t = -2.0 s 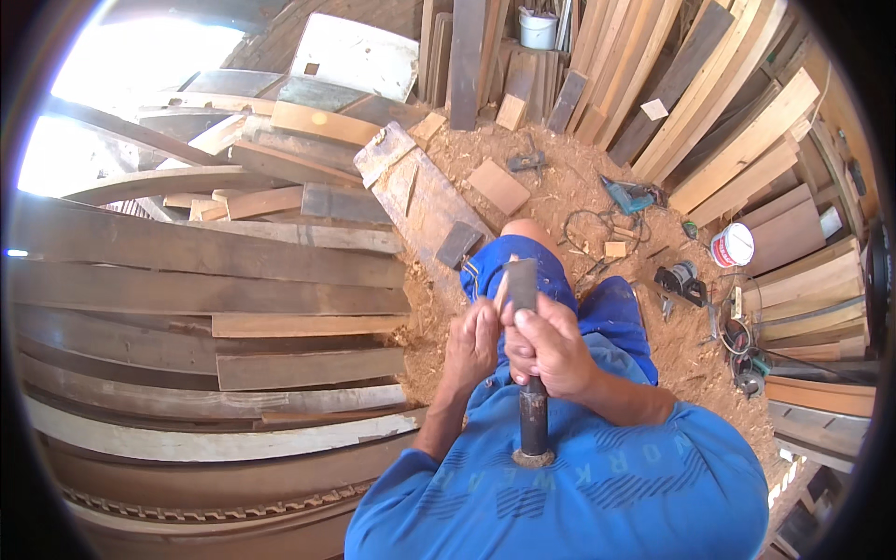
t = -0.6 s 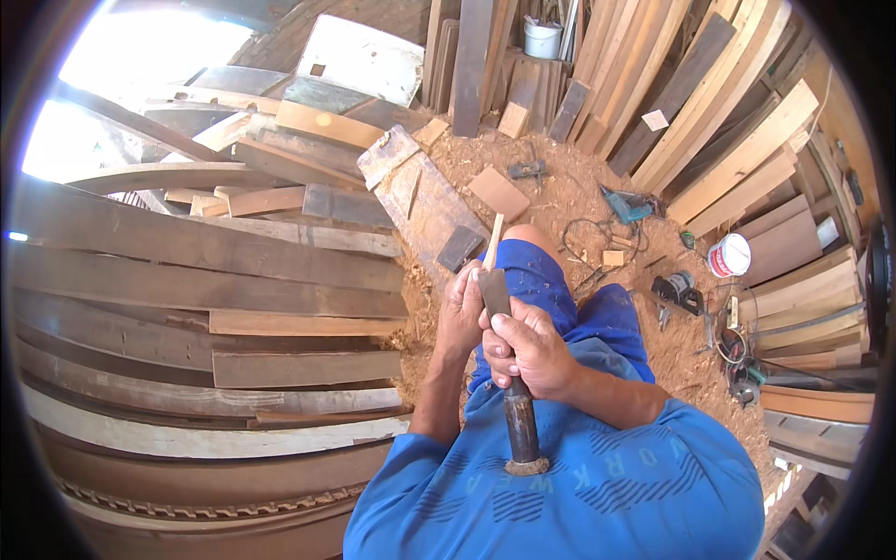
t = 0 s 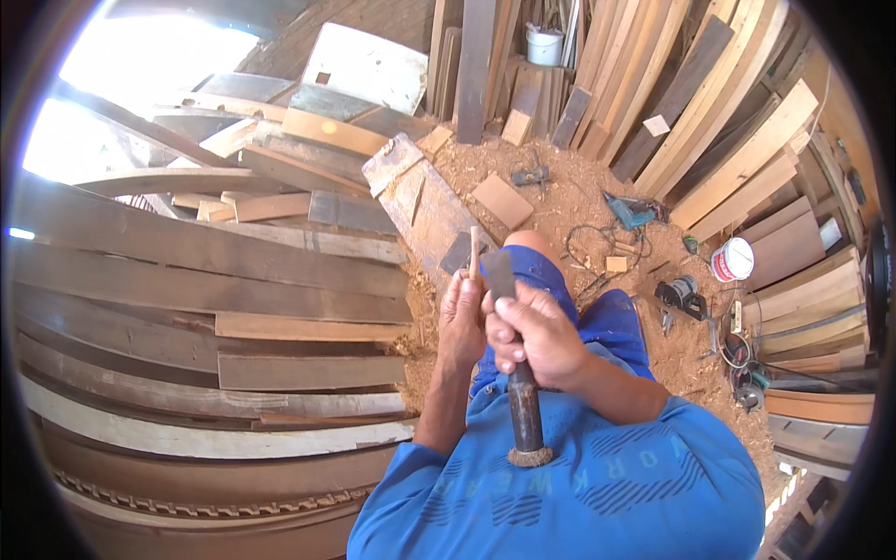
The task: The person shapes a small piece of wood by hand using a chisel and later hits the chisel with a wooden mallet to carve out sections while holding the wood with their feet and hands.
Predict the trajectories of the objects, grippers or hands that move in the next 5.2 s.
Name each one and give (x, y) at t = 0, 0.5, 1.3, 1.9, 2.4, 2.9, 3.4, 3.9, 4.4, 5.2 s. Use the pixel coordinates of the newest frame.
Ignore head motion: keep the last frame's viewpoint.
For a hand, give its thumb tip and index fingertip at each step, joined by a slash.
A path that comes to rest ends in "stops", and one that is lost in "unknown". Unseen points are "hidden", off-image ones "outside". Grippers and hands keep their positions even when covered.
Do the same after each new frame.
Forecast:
chisel with dark handle: (515, 356) (520, 375) (552, 311) (514, 372) (538, 349) (574, 370) (565, 301) (547, 312) (516, 370) (539, 334)
thin wooden peg: (475, 260) (493, 266) (519, 303) (493, 270) (485, 281) (513, 357) (522, 304) (495, 270) (498, 263) (502, 259)
left hand: (465, 280)/(484, 277) (482, 296)/(498, 289) (515, 317)/(527, 317) (479, 290)/(500, 295) (486, 301)/(503, 310) (509, 368)/(518, 373) (513, 315)/(530, 312) (488, 287)/(508, 293) (481, 283)/(502, 292) (490, 279)/(509, 292)
right hand: (504, 301)/(494, 307) (504, 326)/(495, 336) (540, 271)/(529, 263) (498, 323)/(489, 334) (535, 292)/(523, 300) (578, 322)/(565, 334) (534, 279)/(533, 281) (550, 259)/(533, 252) (501, 322)/(491, 333) (539, 282)/(521, 283)

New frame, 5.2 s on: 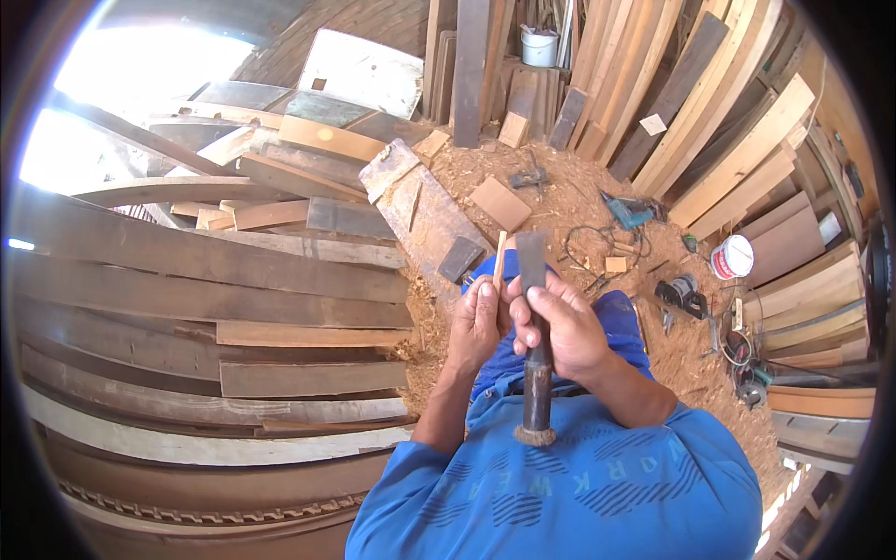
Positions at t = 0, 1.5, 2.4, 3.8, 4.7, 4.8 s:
chisel with dark handle: (536, 340) (548, 372) (533, 333) (517, 379) (530, 345) (514, 367)
thin wooden peg: (498, 265) hidden (486, 269) (493, 267) (484, 255) (488, 248)
left hand: (486, 285)/(506, 297) (505, 335)/(522, 348) (476, 286)/(501, 297) (476, 283)/(500, 291) (471, 273)/(495, 285) (472, 264)/(492, 279)
right hand: (535, 287)/(517, 289) (537, 341)/(524, 351) (533, 274)/(515, 276) (499, 334)/(491, 346) (523, 293)/(512, 300) (498, 318)/(490, 328)

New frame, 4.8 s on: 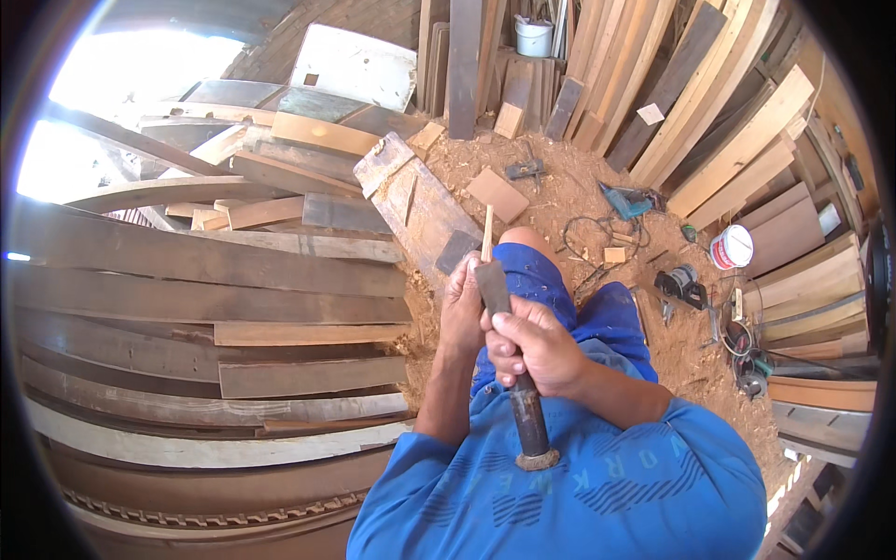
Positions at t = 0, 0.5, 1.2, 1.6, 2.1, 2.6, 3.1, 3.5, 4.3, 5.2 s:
chisel with dark handle: (515, 364) (523, 375) (559, 292) (549, 309) (520, 376) (548, 359) (554, 300) (526, 351) (567, 352) (539, 344)
thin wooden peg: (487, 242) (492, 260) (524, 300) (498, 266) (494, 264) (508, 283) (522, 303) (491, 254) (527, 337) (501, 268)
left hand: (471, 259)/(492, 274) (475, 287)/(499, 298) (511, 311)/(531, 320) (485, 280)/(508, 300) (477, 288)/(495, 301) (514, 333)/(523, 347) (509, 316)/(533, 333) (481, 264)/(503, 281) (515, 348)/(521, 367) (489, 283)/(508, 299)
right hand: (499, 315)/(491, 325) (506, 335)/(498, 347) (530, 273)/(528, 270) (550, 258)/(532, 255) (502, 330)/(493, 344) (550, 325)/(536, 335) (532, 271)/(526, 275) (519, 290)/(505, 298) (570, 309)/(555, 317) (532, 288)/(517, 289)

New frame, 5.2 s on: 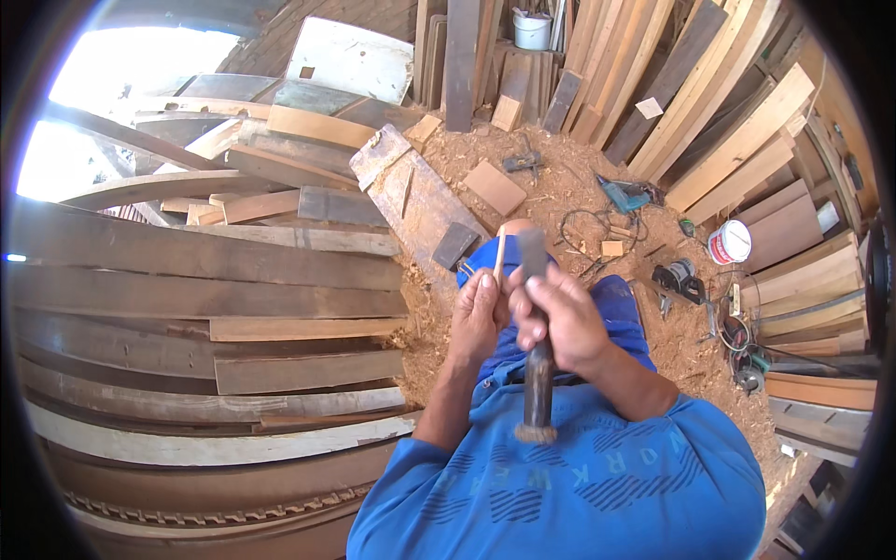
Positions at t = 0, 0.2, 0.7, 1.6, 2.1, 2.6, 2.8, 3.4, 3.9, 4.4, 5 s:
chisel with dark handle: (538, 337) (517, 367) (523, 369) (520, 366) (511, 364) (530, 366) (533, 366) (517, 361) (565, 301) (564, 290) (525, 351)
thin wooden peg: (498, 260) (494, 247) (491, 253) (494, 256) (486, 255) (494, 299) (500, 298) (494, 255) (511, 304) (523, 298) (487, 241)
left hand: (486, 275)/(505, 292) (474, 265)/(492, 274) (479, 283)/(494, 290) (481, 287)/(500, 288) (477, 289)/(490, 286) (492, 311)/(503, 300) (496, 323)/(508, 314) (486, 290)/(497, 283) (511, 320)/(510, 315) (510, 316)/(526, 329) (476, 268)/(494, 275)
right hand: (531, 280)/(515, 282) (502, 316)/(491, 324) (506, 323)/(495, 336) (509, 312)/(496, 326) (494, 316)/(485, 329) (519, 323)/(504, 340) (535, 318)/(522, 333) (501, 311)/(493, 323) (538, 275)/(534, 273) (536, 263)/(535, 267) (513, 293)/(498, 299)

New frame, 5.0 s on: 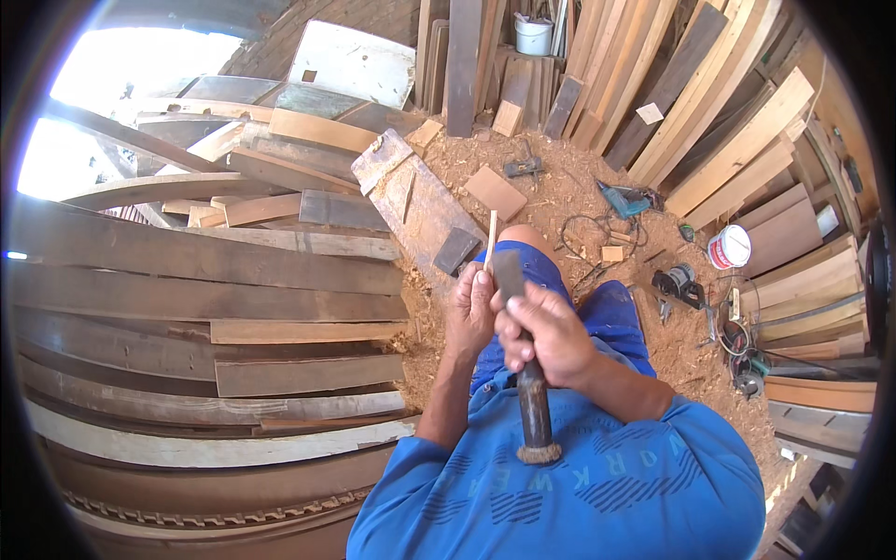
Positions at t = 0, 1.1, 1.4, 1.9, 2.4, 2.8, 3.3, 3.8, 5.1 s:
chisel with dark handle: (526, 356) (556, 304) (535, 342) (531, 369) (567, 314) (561, 308) (519, 375) (537, 355) (564, 316)
thin wooden peg: (490, 246) (523, 302) (496, 255) (500, 276) (521, 310) (515, 283) (504, 257) (496, 278) (500, 312)
left hand: (479, 273)/(497, 281) (505, 308)/(527, 331) (484, 276)/(507, 294) (489, 301)/(494, 300) (498, 326)/(524, 349) (504, 304)/(525, 320) (483, 287)/(501, 288) (491, 302)/(504, 299) (499, 333)/(494, 329)
right hand: (515, 298)/(501, 304) (538, 267)/(527, 272) (531, 284)/(515, 284) (515, 324)/(502, 333) (550, 278)/(537, 277) (565, 254)/(545, 246) (504, 322)/(494, 333) (531, 295)/(518, 304) (539, 281)/(540, 278)

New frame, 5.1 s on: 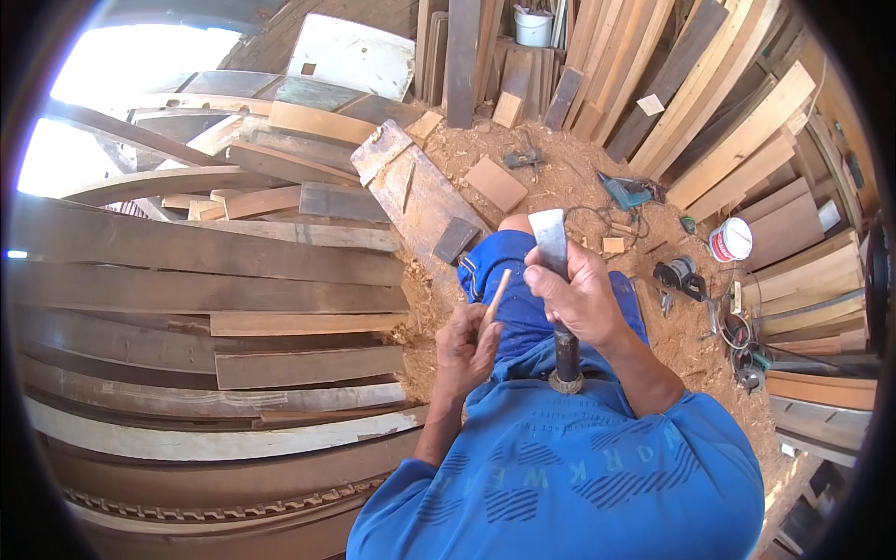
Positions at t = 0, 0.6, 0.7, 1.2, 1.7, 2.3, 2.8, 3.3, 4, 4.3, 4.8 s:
chisel with dark handle: (559, 302) (556, 284) (554, 284) (523, 354) (538, 343) (551, 346) (561, 294) (517, 363) (514, 358) (520, 362) (543, 355)
thin wooden peg: (496, 301) (515, 292) (515, 292) (499, 244) (482, 279) (509, 325) (516, 296) (494, 252) (480, 232) (496, 250) (516, 294)
left hand: (495, 323)/(489, 319) (502, 311)/(523, 322) (504, 310)/(524, 318) (483, 286)/(502, 287) (475, 301)/(489, 307) (501, 342)/(509, 344) (504, 312)/(513, 318) (480, 292)/(494, 279) (465, 262)/(486, 265) (478, 281)/(496, 276) (498, 319)/(505, 334)
right hand: (533, 267)/(533, 265) (528, 254)/(524, 255) (528, 253)/(523, 256) (510, 292)/(496, 298) (531, 281)/(518, 289) (551, 293)/(538, 302) (529, 264)/(528, 267) (501, 303)/(484, 310) (495, 295)/(484, 307) (500, 311)/(490, 322) (536, 301)/(519, 313)

